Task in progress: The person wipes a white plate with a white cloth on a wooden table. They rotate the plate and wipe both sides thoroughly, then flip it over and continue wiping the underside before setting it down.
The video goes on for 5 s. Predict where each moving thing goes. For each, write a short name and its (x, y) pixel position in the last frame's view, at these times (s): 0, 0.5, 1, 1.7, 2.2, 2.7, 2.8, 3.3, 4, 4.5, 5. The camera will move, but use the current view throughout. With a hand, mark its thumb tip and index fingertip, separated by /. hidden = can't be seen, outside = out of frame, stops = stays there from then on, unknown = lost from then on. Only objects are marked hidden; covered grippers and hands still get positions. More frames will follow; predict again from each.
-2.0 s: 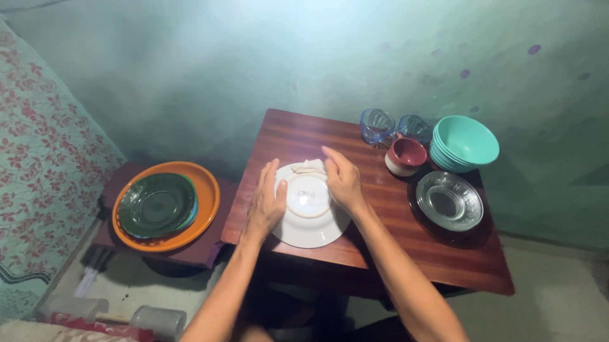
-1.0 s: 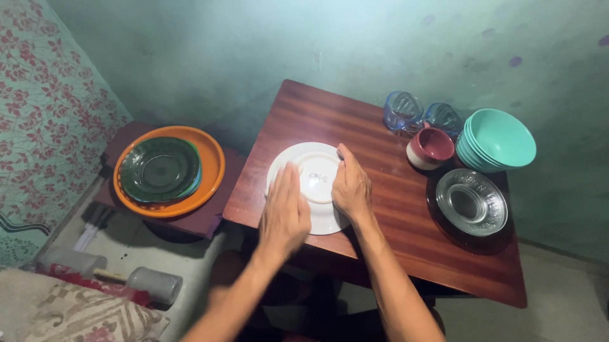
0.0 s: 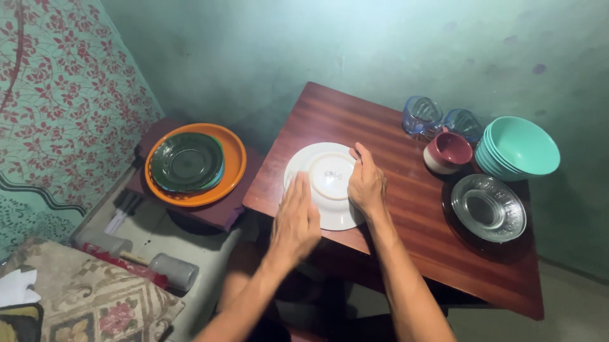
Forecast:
white ceramic plate: (329, 185) (330, 183) (332, 181) (334, 180) (319, 164) (323, 166) stops
small white cloth: (323, 139) (315, 142) (305, 170) (388, 179) (348, 161) (336, 138) (344, 148) (345, 165) (347, 145) (356, 141) (364, 179)
left hand: (312, 205)/(308, 177) (322, 161)/(327, 148) (302, 179)/(308, 157) (333, 166)/(342, 149) (314, 156)/(310, 131) stops
right hand: (359, 161)/(355, 143) (360, 160)/(356, 141) (366, 151)/(365, 135) (388, 188)/(388, 165) (347, 168)/(356, 152) (336, 134)/(331, 130) (348, 146)/(343, 138) (347, 163)/(347, 159) (347, 143)/(348, 140) (351, 138)/(351, 138) (364, 178)/(363, 177)

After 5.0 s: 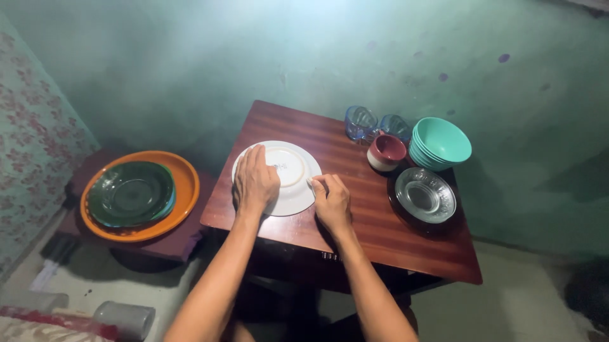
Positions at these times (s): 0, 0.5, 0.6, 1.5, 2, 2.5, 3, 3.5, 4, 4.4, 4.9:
white ceramic plate: (278, 177) (281, 174) (281, 174) (285, 172) (292, 174) (280, 172) (278, 171) stops
small white cloth: (314, 182) (319, 180) (321, 181) (282, 173) (294, 185) (304, 150) (285, 143) (300, 171) (273, 172) (257, 161) (287, 171)
left hand: (268, 167)/(264, 146) (243, 173)/(246, 156) (245, 173)/(248, 155) (247, 175)/(255, 157) (251, 178)/(260, 159) (241, 178)/(249, 161) (236, 175)/(246, 158) stops
right hand: (314, 181)/(313, 180) (318, 184)/(320, 175) (319, 184)/(320, 177) (270, 202)/(255, 189) (283, 210)/(262, 201) (307, 152)/(300, 143) (288, 149)/(279, 139) (298, 177)/(294, 166) (273, 180)/(269, 170) (264, 172)/(255, 155) (290, 173)/(284, 168)

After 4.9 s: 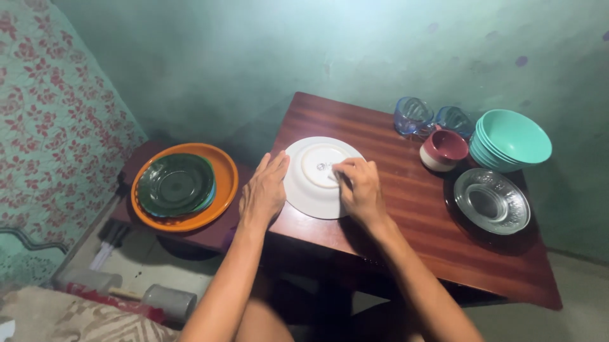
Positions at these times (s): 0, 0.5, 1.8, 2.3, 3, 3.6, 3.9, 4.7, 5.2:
white ceramic plate: (324, 177) (328, 178) (329, 169) (329, 174) (333, 195) stops
small white cloth: (335, 174) (313, 184) (307, 140) (359, 171) (357, 204) (343, 209) (343, 213) (325, 200) (341, 218)
left hand: (282, 177)/(290, 159) (279, 180)/(290, 160) (280, 179)/(291, 157) (281, 178)/(290, 157) (303, 187)/(307, 172) (347, 215)/(351, 202) (333, 210)/(337, 195) (300, 185)/(306, 185) (320, 211)/(334, 203)
right hand: (338, 176)/(332, 171) (310, 202)/(297, 197) (312, 144)/(303, 144) (360, 188)/(356, 169) (363, 211)/(371, 183) (334, 219)/(348, 200) (352, 207)/(358, 207) (354, 225)/(344, 220) (354, 210)/(352, 206)

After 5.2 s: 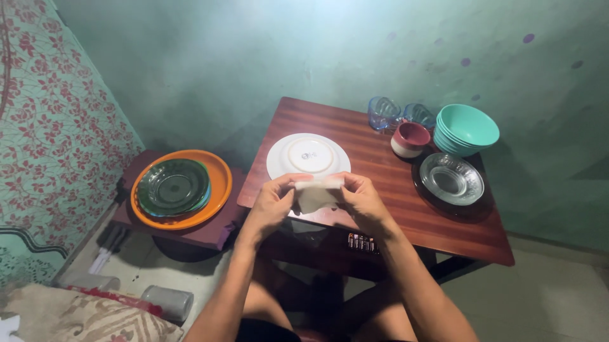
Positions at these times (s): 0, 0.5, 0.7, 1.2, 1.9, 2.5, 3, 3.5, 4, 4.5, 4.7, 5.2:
small white cloth: (317, 194) (316, 193) (317, 185) (317, 198) (323, 196) (332, 153) (295, 139) (334, 169) (325, 144) (326, 147) (317, 139) (315, 138)
left hand: (299, 188)/(310, 181) (298, 196)/(311, 189) (289, 184)/(284, 164) (298, 191)/(307, 185) (310, 193)/(306, 182) (292, 163)/(284, 144) (287, 164)/(283, 145) (285, 164)/(282, 145) (284, 159)/(281, 141) (289, 164)/(286, 145) (287, 159)/(284, 142) (276, 159)/(277, 147)
right hand: (327, 187)/(326, 184) (328, 173)/(321, 170) (323, 184)/(326, 165) (327, 193)/(323, 188) (331, 189)/(328, 175) (321, 163)/(323, 148) (304, 144)/(296, 139) (328, 179)/(326, 166) (320, 149)/(318, 142) (318, 154)/(316, 144) (309, 151)/(305, 141) (307, 154)/(304, 142)

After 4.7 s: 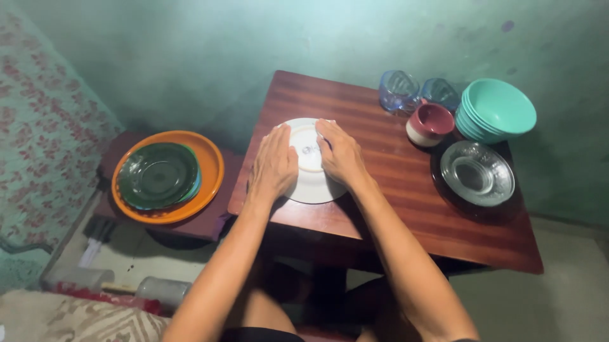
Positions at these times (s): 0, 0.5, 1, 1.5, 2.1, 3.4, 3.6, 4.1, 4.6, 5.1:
white ceramic plate: (309, 160) (317, 160) (318, 161) stops
small white cloth: (328, 124) (325, 123) (327, 154) (319, 156) (295, 125) (301, 124) (342, 133) (337, 180) (354, 170) (349, 175)
left hand: (293, 150)/(289, 128) (281, 149)/(281, 133) (280, 150)/(281, 134) (278, 149)/(280, 133) (278, 151)/(279, 137) (279, 150)/(280, 135) (280, 151)/(280, 136) (281, 150)/(283, 135) stops
right hand: (319, 140)/(314, 127) (317, 142)/(312, 127) (349, 190)/(320, 165) (340, 197)/(310, 173) (289, 144)/(283, 142) (308, 125)/(297, 127) (346, 136)/(333, 126) (345, 206)/(331, 185) (352, 172)/(350, 168) (349, 179)/(345, 174)

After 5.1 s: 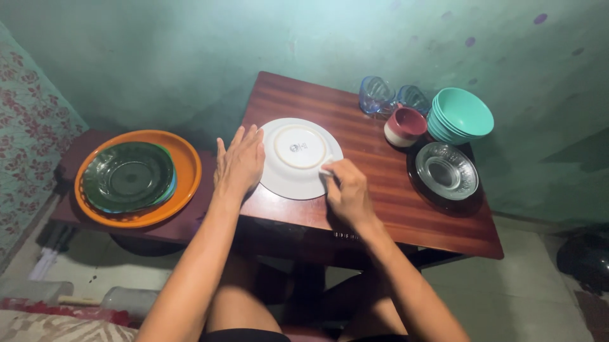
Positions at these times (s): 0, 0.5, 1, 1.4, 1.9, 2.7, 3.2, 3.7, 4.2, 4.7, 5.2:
small white cloth: (325, 171) (329, 141) (277, 116) (334, 154) (294, 152) (264, 131) (335, 146) (326, 132) (345, 163) (339, 157) (328, 141)
left hand: (261, 146)/(262, 131) (262, 147)/(262, 132) (258, 146)/(259, 131) (258, 148)/(258, 133) (260, 151)/(262, 134) (257, 153)/(256, 136) (256, 152)/(254, 135) (253, 150)/(253, 132) (264, 140)/(256, 124) (280, 145)/(271, 125) (279, 148)/(270, 126)
right hand: (325, 174)/(322, 170) (330, 142)/(326, 136) (286, 123)/(277, 121) (326, 173)/(320, 155) (298, 177)/(279, 164) (267, 139)/(268, 133) (337, 154)/(330, 142) (329, 140)/(321, 130) (344, 172)/(335, 154) (340, 164)/(330, 150) (328, 150)/(323, 137)

